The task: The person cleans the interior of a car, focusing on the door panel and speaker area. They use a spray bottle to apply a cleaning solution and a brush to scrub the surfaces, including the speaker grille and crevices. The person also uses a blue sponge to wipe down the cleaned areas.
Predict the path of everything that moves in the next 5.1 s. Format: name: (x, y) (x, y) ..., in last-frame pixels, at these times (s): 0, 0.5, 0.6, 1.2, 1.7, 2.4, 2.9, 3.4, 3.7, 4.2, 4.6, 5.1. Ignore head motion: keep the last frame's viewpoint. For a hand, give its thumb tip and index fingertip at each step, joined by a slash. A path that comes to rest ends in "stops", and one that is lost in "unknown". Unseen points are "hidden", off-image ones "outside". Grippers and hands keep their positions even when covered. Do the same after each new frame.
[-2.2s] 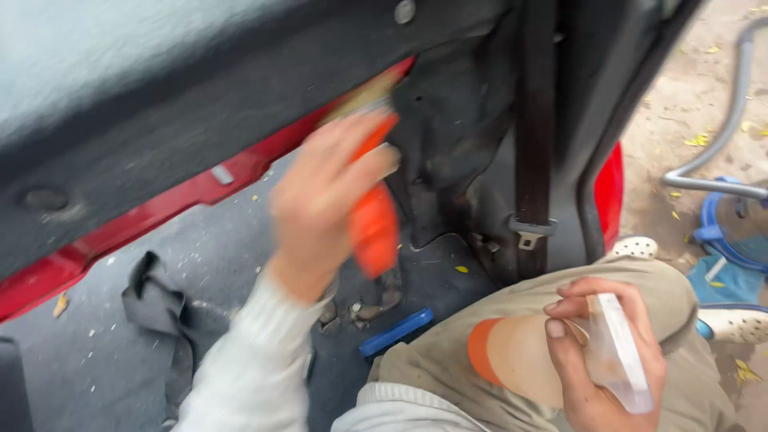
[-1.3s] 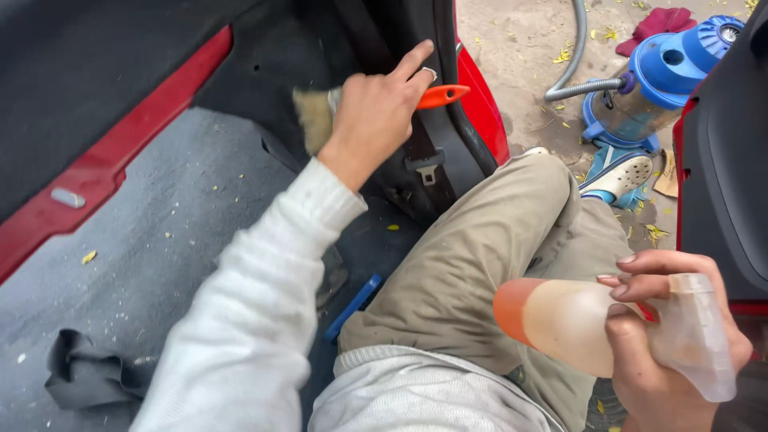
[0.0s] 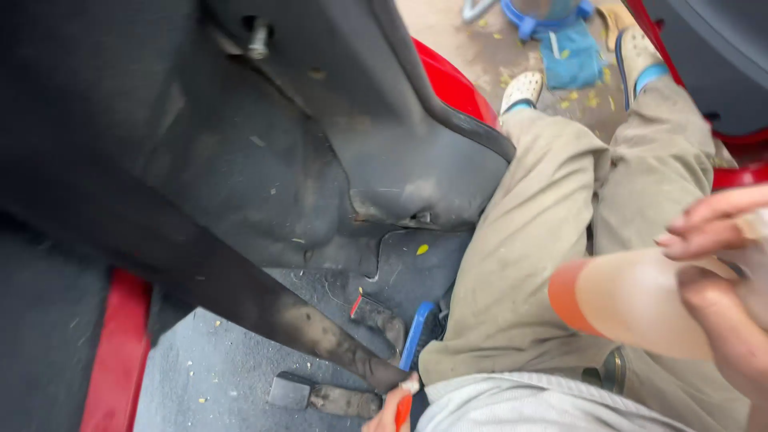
orange-handled paintbrush: (403, 414) (362, 402) (337, 404) (355, 249) (444, 419) (448, 424) (401, 419) (373, 370) (290, 289) (330, 236) (238, 229) outside
translucent spray bottle with orange liquid: (666, 298) (639, 283) (633, 294) (718, 348) (700, 363) (584, 275) (592, 229) (523, 147) (399, 47) (493, 72) (477, 128) (379, 70)
long black shoulder seat belt: (204, 270) (242, 236) (285, 194) (264, 141) (331, 230) (353, 275) (251, 256) (197, 156) stops
left hand: (410, 398)/(408, 380) (396, 380)/(372, 372) (367, 354)/(324, 336) (361, 185)/(327, 180) (455, 408)/(459, 408) (472, 422)/(456, 391) (419, 412)/(412, 389) (408, 397)/(409, 351) (304, 309)/(276, 357) (332, 257)/(343, 254) (205, 299)/(202, 257) outside
right hand: (697, 269)/(693, 257) (662, 273)/(640, 258) (642, 276)/(621, 260) (699, 325)/(670, 305) (664, 340)/(634, 321) (598, 228)/(572, 213) (597, 208)/(583, 198) (479, 152)/(477, 122) outside/(356, 5) (435, 47)/(462, 45) (418, 104)/(446, 108) (289, 41)/(327, 44)

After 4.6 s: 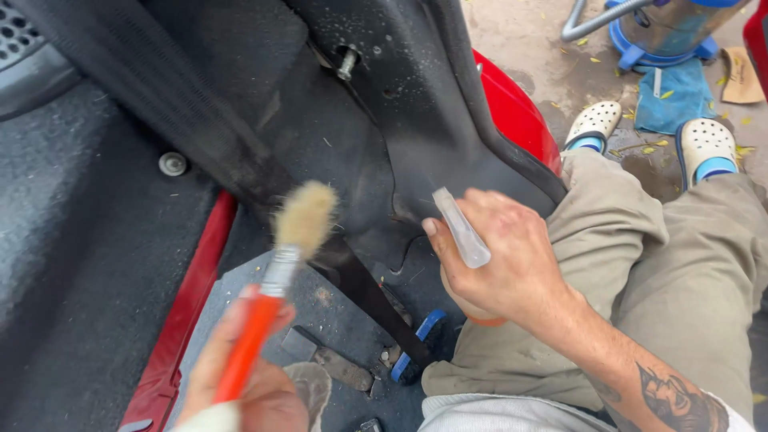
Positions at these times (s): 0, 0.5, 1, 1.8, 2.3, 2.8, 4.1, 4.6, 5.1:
orange-handled paintbrush: (269, 300) (91, 289) (288, 192) (288, 175) (263, 69) (198, 143) (329, 168) (331, 166) (321, 172)
translucent spray bottle with orange liquid: (470, 262) (396, 222) (434, 252) (473, 280) (484, 291) (477, 273) (468, 270) (461, 274) (468, 280)
left hand: (239, 360)/(241, 317) (80, 316)/(78, 351) (299, 191)/(306, 209) (303, 162)/(313, 192) (241, 38)/(186, 35) (238, 135)/(226, 160) (347, 200)/(337, 207) (347, 190)/(339, 210) (347, 188)/(342, 213)
right hand: (429, 227)/(452, 233) (331, 188)/(362, 186) (398, 218)/(407, 204) (452, 243)/(452, 242) (460, 252)/(460, 251) (463, 244)/(460, 242) (470, 243)/(452, 229) (470, 268)/(449, 253) (482, 282)/(460, 262)

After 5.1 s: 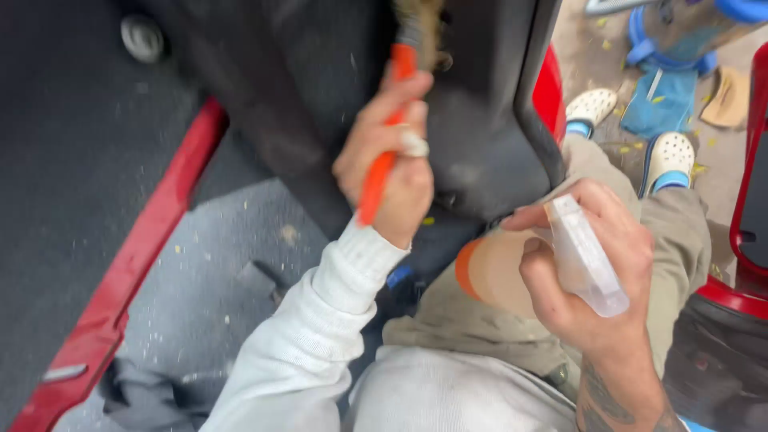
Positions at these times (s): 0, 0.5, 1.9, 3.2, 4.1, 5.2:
orange-handled paintbrush: (396, 108) (378, 92) (404, 114) (222, 205) (365, 163) (482, 226)
translucent spray bottle with orange liquid: (534, 264) (563, 285) (655, 301) (485, 231) (485, 235) (594, 302)
left hand: (420, 134)/(407, 161) (415, 98)/(412, 126) (496, 109)/(508, 104) (256, 184)/(203, 199) (352, 171)/(368, 166) (466, 207)/(479, 208)
right hand: (548, 269)/(530, 243) (576, 274)/(559, 247) (653, 277)/(637, 254) (445, 178)/(466, 187) (431, 188)/(449, 183) (577, 285)/(563, 262)

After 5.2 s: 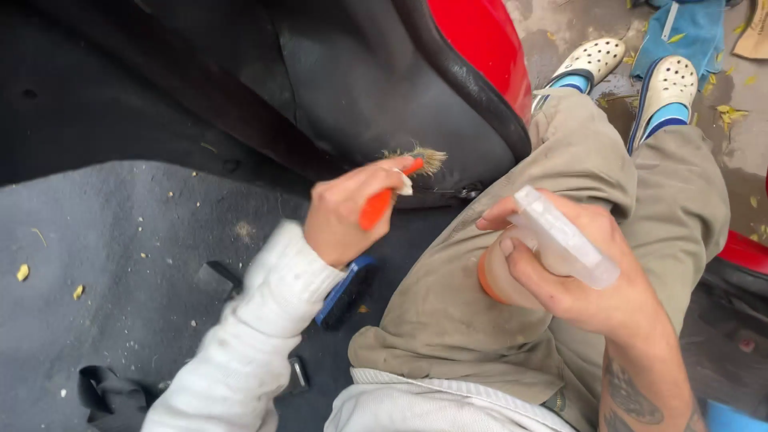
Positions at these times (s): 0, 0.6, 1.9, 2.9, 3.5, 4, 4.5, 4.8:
orange-handled paintbrush: (396, 182) (390, 105) (414, 158) (344, 188) (344, 201) (272, 173) (246, 198) (182, 228)
translucent spray bottle with orange liquid: (534, 254) (573, 258) (614, 251) (581, 243) (572, 243) (413, 303) (428, 271) (434, 242)
long black shoulder seat belt: (216, 96) (216, 96) (216, 96) (216, 96) (216, 96) (302, 148) (316, 142) (342, 188)
left hand: (377, 163)/(384, 161) (398, 102)/(397, 88) (409, 171)/(416, 174) (349, 188)/(350, 189) (346, 189)/(349, 190) (303, 135)/(284, 117) (287, 130)/(288, 135) (199, 212)/(210, 207)
right hand: (513, 236)/(495, 211) (551, 240)/(526, 210) (585, 239)/(572, 208) (566, 227)/(556, 204) (551, 230)/(539, 198) (392, 355)/(347, 304) (379, 286)/(356, 251) (381, 242)/(372, 217)

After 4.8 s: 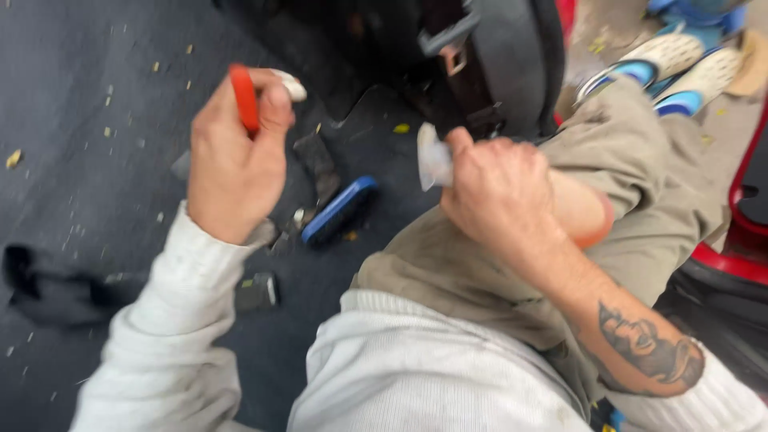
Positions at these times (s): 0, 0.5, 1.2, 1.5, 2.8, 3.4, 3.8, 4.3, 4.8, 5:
orange-handled paintbrush: (246, 106) (255, 241) (333, 224) (320, 164) (451, 145) (447, 117) (443, 125) (408, 132) (410, 120) (421, 120)
translucent spray bottle with orange liquid: (522, 192) (419, 214) (423, 203) (420, 205) (614, 273) (620, 234) (612, 252) (618, 199) (600, 193) (599, 204)
left hand: (277, 88)/(281, 88) (274, 209)/(280, 197) (359, 208)/(353, 194) (299, 127)/(333, 132) (460, 151)/(460, 161) (450, 140)/(457, 151) (454, 129)/(456, 152) (429, 137)/(425, 150) (419, 138)/(417, 146) (420, 143)/(423, 139)
right hand: (457, 180)/(455, 150) (433, 186)/(435, 161) (430, 161)/(424, 165) (434, 163)/(426, 165) (624, 238)/(632, 205) (627, 220)/(641, 180) (616, 218)/(630, 176) (632, 177)/(640, 130) (611, 175)/(612, 145) (611, 174)/(610, 149)

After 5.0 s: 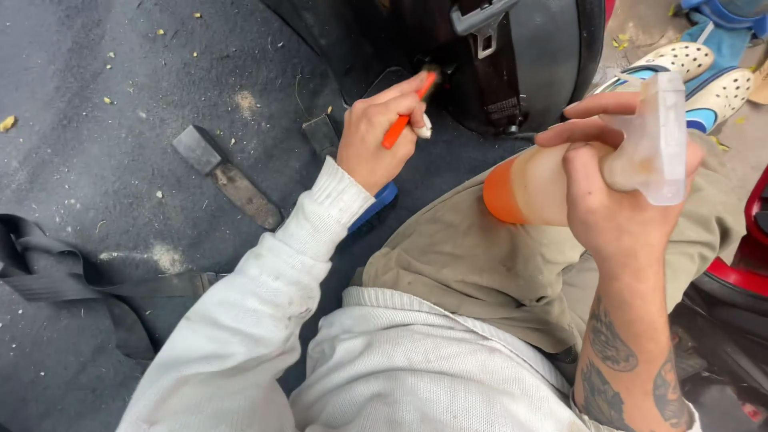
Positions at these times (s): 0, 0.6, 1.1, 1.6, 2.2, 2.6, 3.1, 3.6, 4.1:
orange-handled paintbrush: (412, 104) (418, 100) (265, 122) (331, 99) (392, 95) (400, 83) (383, 111) (356, 94) (400, 145)
translucent spray bottle with orange liquid: (576, 174) (579, 178) (413, 169) (423, 152) (495, 174) (482, 176) (483, 175) (486, 186) (593, 217)
left hand: (409, 127)/(412, 122) (421, 113)/(423, 114) (280, 123)/(281, 130) (347, 98)/(334, 84) (394, 100)/(392, 102) (404, 90)/(404, 91) (395, 109)/(394, 109) (371, 93)/(361, 107) (399, 121)/(393, 134)
right hand: (587, 145)/(586, 121) (582, 150)/(586, 120) (401, 141)/(400, 112) (424, 98)/(423, 103) (516, 141)/(525, 111) (507, 139)/(514, 112) (508, 142)/(514, 114) (515, 154)/(528, 126) (688, 195)/(663, 195)

